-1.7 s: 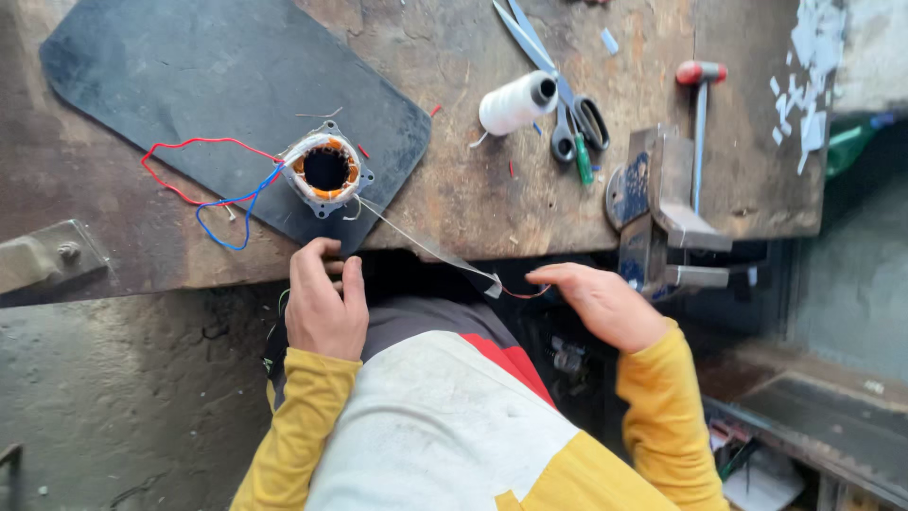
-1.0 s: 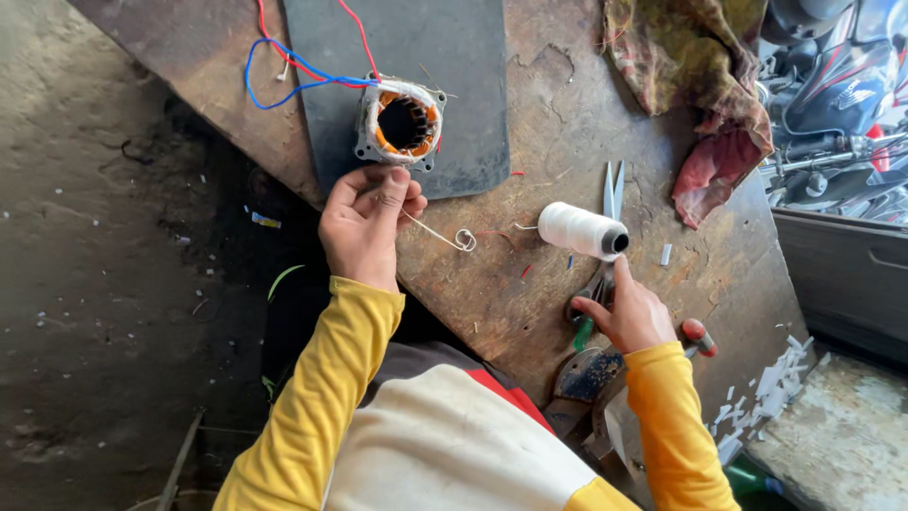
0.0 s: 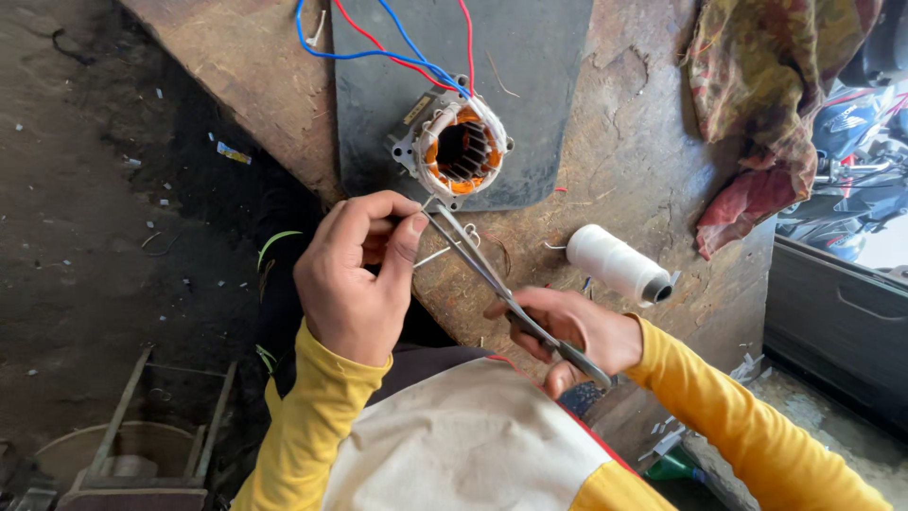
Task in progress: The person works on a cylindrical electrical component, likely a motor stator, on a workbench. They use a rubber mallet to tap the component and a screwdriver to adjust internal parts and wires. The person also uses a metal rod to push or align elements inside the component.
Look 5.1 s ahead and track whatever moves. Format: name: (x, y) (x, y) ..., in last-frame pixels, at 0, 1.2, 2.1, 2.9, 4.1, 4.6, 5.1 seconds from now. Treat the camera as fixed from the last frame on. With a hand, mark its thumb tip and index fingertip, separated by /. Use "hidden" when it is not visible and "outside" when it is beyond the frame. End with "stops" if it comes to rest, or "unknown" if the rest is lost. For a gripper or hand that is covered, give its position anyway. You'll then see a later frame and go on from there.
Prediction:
motor stator with copper windings and lead wires: (457, 148) (457, 148) (457, 148) (458, 120) (429, 114) (439, 95) (421, 108)
large black-handled scissors: (508, 301) (734, 79) (658, 109) stops
red-tipped mallet with metal handle: (697, 399) (697, 399) (697, 399) (697, 399) (896, 316) (594, 175) (571, 136)
white string with thin red wire end: (444, 248) outside outside (489, 32) stops
left hand: (419, 219)/(406, 209) outside outside (460, 102)/(475, 43) (458, 170)/(448, 146) (453, 179)/(448, 137) (437, 161)/(441, 156)
right hand: (556, 394)/(485, 314) (703, 170)/(770, 72) outside (522, 166)/(568, 113) (818, 375)/(787, 348) (559, 248)/(554, 226) (543, 196)/(568, 172)

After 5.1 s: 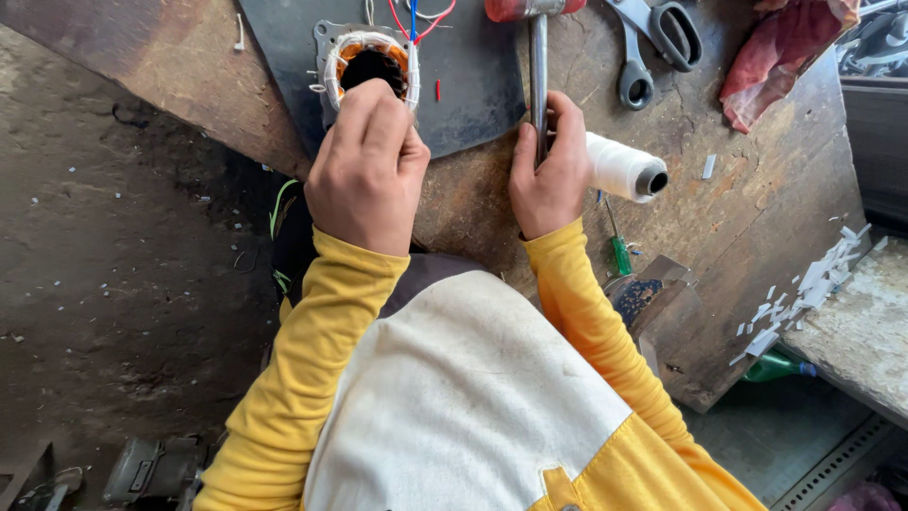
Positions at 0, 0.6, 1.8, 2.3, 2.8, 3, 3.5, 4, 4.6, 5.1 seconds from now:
motor stator with copper windings and lead wires: (369, 74) (373, 78) (374, 78) (375, 79) (385, 75) (399, 74) (390, 85) (420, 125) (423, 116) (428, 110)
red-tipped mallet with metal handle: (539, 57) (542, 78) outside (458, 48) (533, 108) (542, 95) (573, 129) (492, 205) (553, 178) (513, 180)
left hand: (401, 120)/(397, 114) (408, 125)/(389, 78) (428, 126)/outside (425, 127)/(395, 2) (419, 150)/outside (429, 146)/(432, 24) (417, 171)/outside (410, 196)/(457, 46) (430, 156)/(436, 34) (434, 162)/(441, 37)
right hand: (528, 127)/(546, 95) (503, 161)/(561, 90) (529, 92)/(539, 112) (505, 133)/(534, 135) (538, 175)/(529, 186) (525, 167)/(543, 138) (535, 185)/(562, 158) (471, 288)/(506, 222) (505, 289)/(544, 210) (501, 284)/(513, 197)

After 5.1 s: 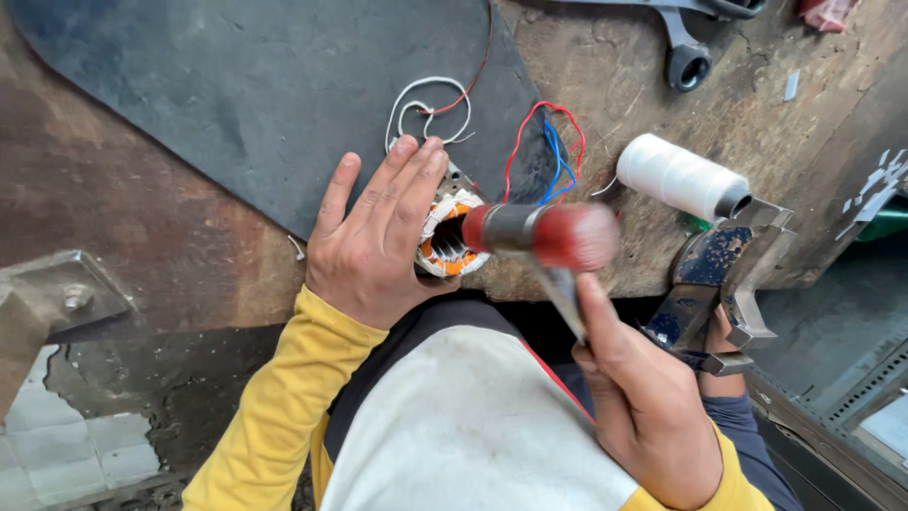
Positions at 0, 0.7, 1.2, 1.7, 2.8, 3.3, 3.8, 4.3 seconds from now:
motor stator with copper windings and lead wires: (451, 233) (459, 234) (459, 244) (462, 245) (475, 236) (480, 242) (485, 235) (503, 237)
red-tipped mallet with metal handle: (556, 277) (580, 254) (558, 277) (593, 270) (533, 262) (662, 290) (564, 273) (643, 271)
left hand: (471, 252)/(439, 160) (466, 249)/(444, 160) (469, 260)/(443, 165) (462, 288)/(430, 153) (479, 261)/(433, 176) (457, 255)/(445, 182) (485, 241)/(440, 181) (460, 257)/(484, 157)
right hand: (570, 357)/(560, 280) (575, 360)/(575, 283) (548, 370)/(561, 296) (609, 373)/(645, 292) (506, 345)/(522, 278) (587, 356)/(629, 289) (573, 354)/(605, 286) (583, 340)/(609, 277)

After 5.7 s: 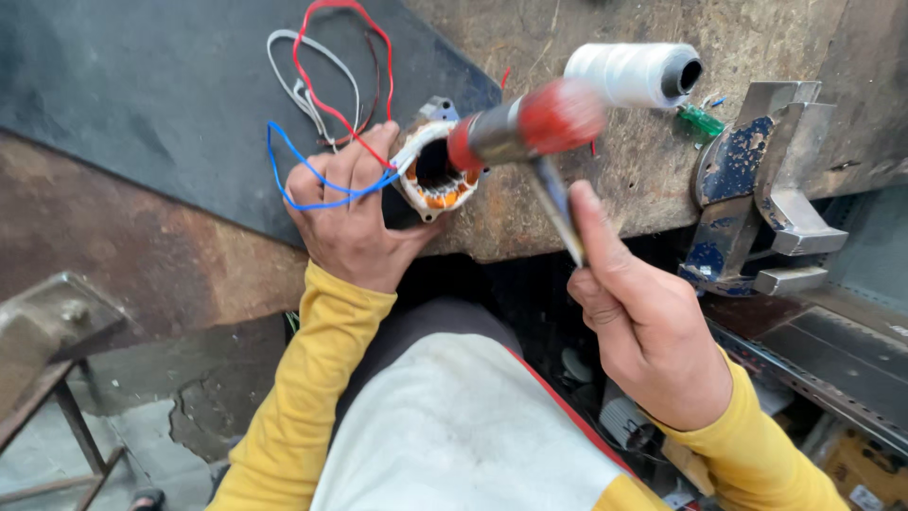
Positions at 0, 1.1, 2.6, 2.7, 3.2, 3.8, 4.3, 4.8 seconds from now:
red-tipped mallet with metal handle: (549, 177) (537, 200) (489, 215) (531, 180) (563, 270) (536, 263) (564, 257) (502, 198)
left hand: (444, 205)/(386, 129) (428, 300)/(421, 198) (454, 203)/(410, 111) (458, 197)/(397, 108) (446, 227)/(421, 157) (442, 214)/(432, 180) (444, 217)/(440, 177) (444, 206)/(440, 171)
right hand: (564, 296)/(551, 214) (548, 287)/(555, 214) (531, 292)/(533, 211) (551, 287)/(556, 206) (550, 307)/(583, 266) (533, 306)/(555, 270) (551, 311)/(585, 266) (522, 268)/(544, 215)

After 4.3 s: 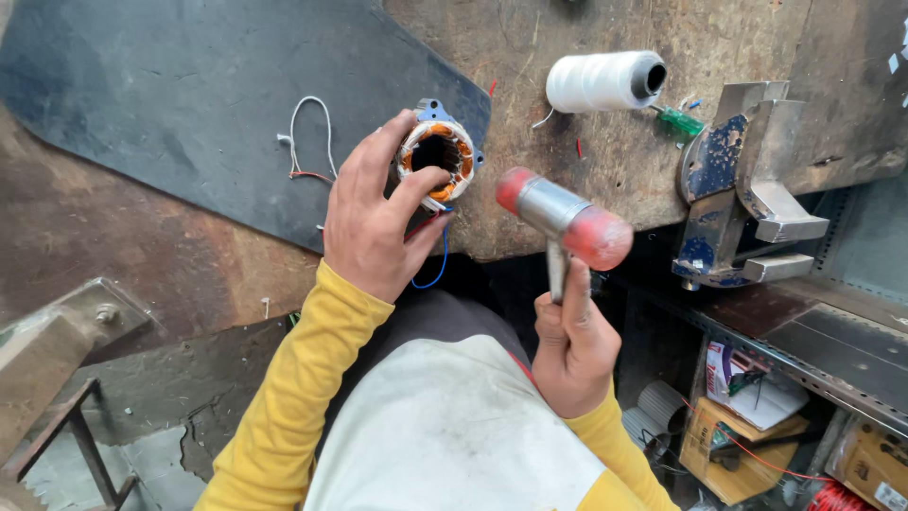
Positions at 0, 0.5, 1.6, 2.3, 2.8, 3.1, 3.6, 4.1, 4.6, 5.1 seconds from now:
motor stator with copper windings and lead wires: (436, 159) (425, 157) (418, 164) (418, 165) (425, 162) (429, 150) (417, 124) (421, 125) (430, 143) (429, 137)
red-tipped mallet with metal handle: (558, 248) (498, 196) (509, 152) (459, 135) (511, 107) (498, 90) stops
left hand: (445, 215)/(440, 176) (444, 204)/(440, 170) (408, 153)/(372, 100) (404, 142)/(380, 114) (414, 131)/(438, 106) (418, 114)/(419, 101) (414, 123)/(414, 62) (417, 127)/(414, 85) (428, 114)/(418, 101) (417, 133)/(424, 99)
right hand: (549, 301)/(577, 253) (519, 260)/(535, 206) (534, 237)/(538, 168) (510, 225)/(504, 151) (514, 178)/(539, 121) (464, 149)/(472, 115) (432, 138)/(441, 106) (440, 129)/(446, 118) (442, 143)/(449, 113) (438, 138)/(445, 107)

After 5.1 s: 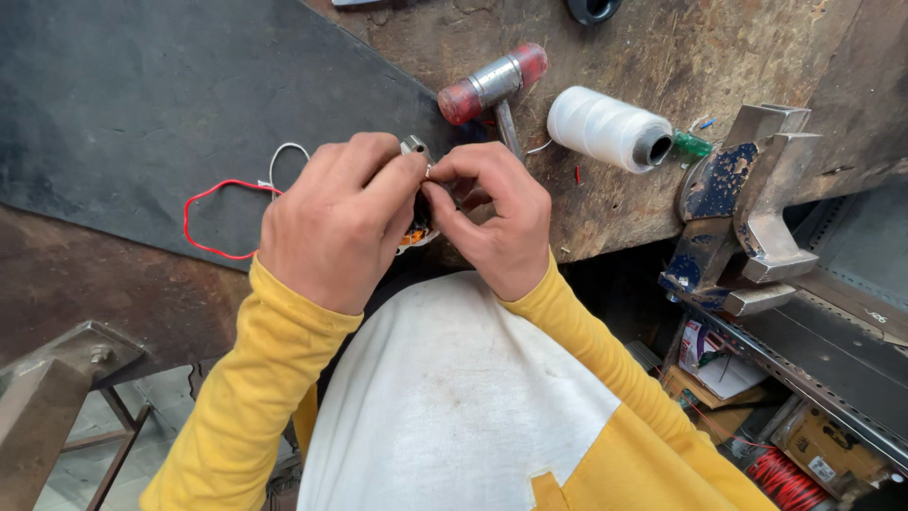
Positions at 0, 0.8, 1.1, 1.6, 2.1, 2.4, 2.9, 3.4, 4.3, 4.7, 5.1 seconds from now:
motor stator with copper windings and lead wires: (418, 210) (416, 205) (420, 205) (426, 210) (419, 193) (419, 210) (417, 228) (419, 214) (420, 199) (422, 212) (419, 189)
green-handled screwdriver: (688, 142) (688, 142) (688, 142) (688, 142) (688, 142) (688, 142) (688, 142) (688, 142) (688, 142) (655, 138) (565, 219)
left hand: (406, 192)/(414, 160) (405, 187)/(413, 147) (408, 191)/(420, 157) (429, 197)/(418, 168) (405, 197)/(414, 160) (401, 202)/(411, 163) (409, 202)/(409, 172) (414, 180)/(412, 167) (396, 190)/(412, 162) (408, 192)/(411, 172) (401, 167)/(418, 147)
right hand: (431, 187)/(439, 159) (433, 199)/(441, 157) (433, 188)/(436, 168) (436, 198)/(445, 170) (426, 195)/(435, 172) (451, 205)/(452, 175) (430, 197)/(434, 176) (429, 190)/(435, 169) (472, 210)/(466, 186) (659, 150)/(672, 131) (568, 238)/(579, 214)

